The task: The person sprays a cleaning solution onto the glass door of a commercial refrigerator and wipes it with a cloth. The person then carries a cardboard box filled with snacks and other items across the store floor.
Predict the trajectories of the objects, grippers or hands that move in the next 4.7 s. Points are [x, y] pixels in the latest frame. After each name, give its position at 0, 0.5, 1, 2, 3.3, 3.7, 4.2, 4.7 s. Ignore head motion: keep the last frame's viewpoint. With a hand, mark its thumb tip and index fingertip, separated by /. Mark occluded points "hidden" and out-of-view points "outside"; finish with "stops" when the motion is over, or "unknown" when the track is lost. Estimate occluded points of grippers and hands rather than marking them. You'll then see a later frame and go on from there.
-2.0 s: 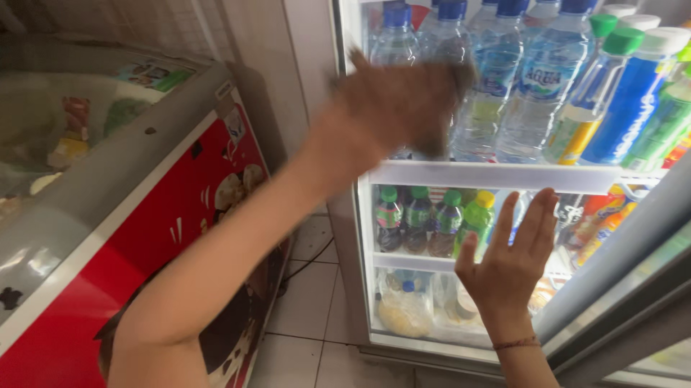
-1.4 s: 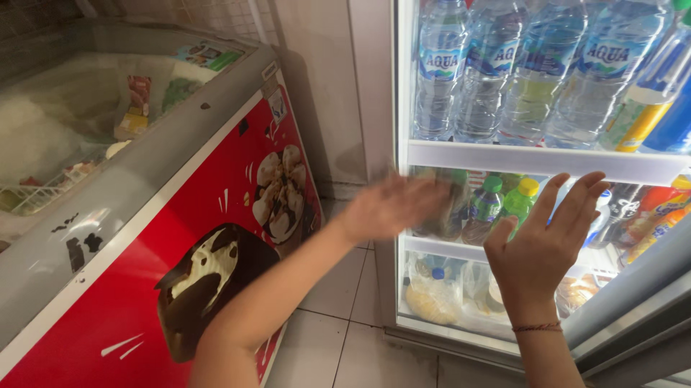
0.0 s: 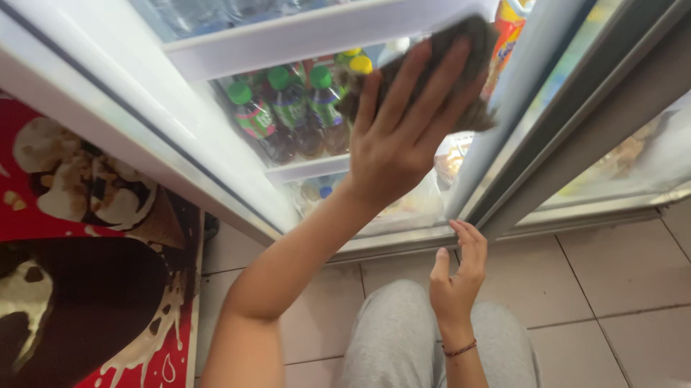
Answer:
grey-green checked cloth: [448, 75] [405, 229] [396, 181] [318, 237] [351, 226] [393, 282] outside outside
left hand: [435, 138]/[456, 110] [410, 247]/[421, 235] [397, 196]/[411, 179] [320, 249]/[333, 237] [354, 240]/[367, 225] [382, 296]/[397, 278] outside outside
right hand: [445, 250]/[451, 223] [449, 259]/[457, 234] [426, 259]/[430, 236] [376, 242]/[374, 223] [400, 260]/[399, 243] [437, 306]/[439, 285] outside unknown

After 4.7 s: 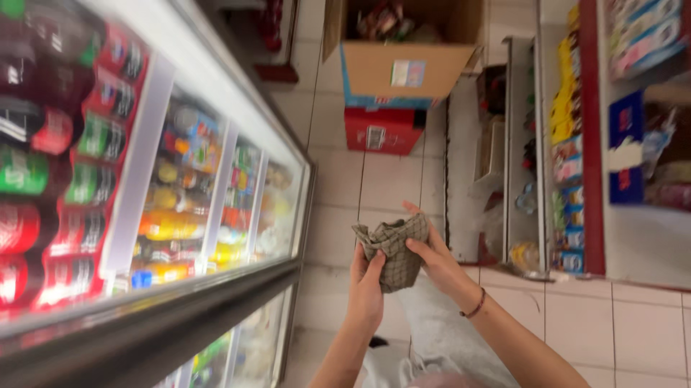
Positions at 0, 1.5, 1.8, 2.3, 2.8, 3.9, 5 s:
grey-green checked cloth: [393, 251] [451, 23] outside outside outside [467, 6] outside
open brown cardboard box of snacks: [405, 45] outside outside outside outside outside outside
left hand: [380, 251]/[378, 231] outside outside outside outside outside outside
right hand: [407, 240]/[404, 206] [456, 16]/[467, 21] [470, 13]/outside [497, 44]/[507, 25] [507, 44]/[527, 28] [418, 54]/[439, 66] [417, 27]/[433, 43]

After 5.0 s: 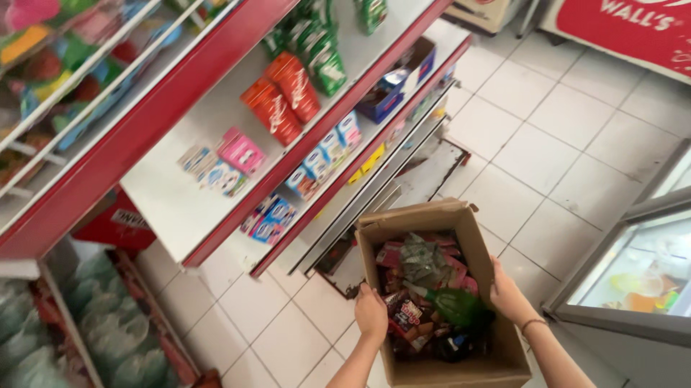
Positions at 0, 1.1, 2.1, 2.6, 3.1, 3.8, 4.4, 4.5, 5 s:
grey-green checked cloth: [422, 261] [489, 213] [513, 135] [552, 109] [595, 86] [595, 62] [571, 52] [574, 52] [572, 35]
open brown cardboard box of snacks: [437, 296] [484, 244] [499, 174] [528, 140] [571, 119] [576, 100] [568, 91] [569, 90] [555, 74]
red Bintang carton: hidden hidden [433, 155] [466, 124] [501, 91] [502, 90] [490, 94] [489, 86] [484, 58]
left hand: [375, 288]/[371, 289] [432, 218]/[420, 205] [443, 170]/[436, 150] [476, 116]/[478, 97] [494, 118]/[493, 97] [508, 111]/[492, 120] [515, 102]/[502, 113] [508, 95]/[494, 104] [488, 86]/[478, 89]
right hand: [494, 281]/[491, 252] [550, 250]/[565, 224] [555, 221]/[574, 206] [559, 189]/[581, 181] [608, 160]/[627, 153] [631, 140]/[645, 129] [634, 122]/[643, 113] [628, 121]/[641, 111] [605, 122]/[621, 113]

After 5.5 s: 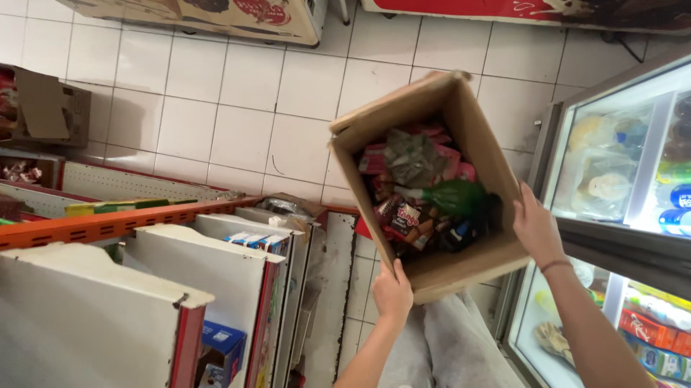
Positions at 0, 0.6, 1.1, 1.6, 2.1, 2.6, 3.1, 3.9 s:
grey-green checked cloth: [413, 157] [382, 140] [384, 104] [378, 70] [370, 60] [360, 72] [364, 51] outside
open brown cardboard box of snacks: [430, 185] [408, 161] [409, 128] [403, 89] [389, 83] [383, 102] [384, 76] outside
red Bintang carton: [363, 227] [364, 225] [368, 194] [364, 156] [326, 135] [306, 141] [310, 127] [368, 99]
left hand: [398, 263]/[394, 262] [400, 232]/[400, 241] [400, 198]/[400, 206] [389, 159]/[391, 171] [347, 150]/[344, 156] [334, 179]/[329, 186] [333, 156]/[327, 164] [375, 120]/[363, 125]
right hand: [516, 204]/[520, 184] [484, 140]/[481, 120] [485, 105]/[478, 85] [476, 68]/[470, 50] [457, 103]/[461, 83] [455, 133]/[465, 115] [451, 101]/[456, 80] outside

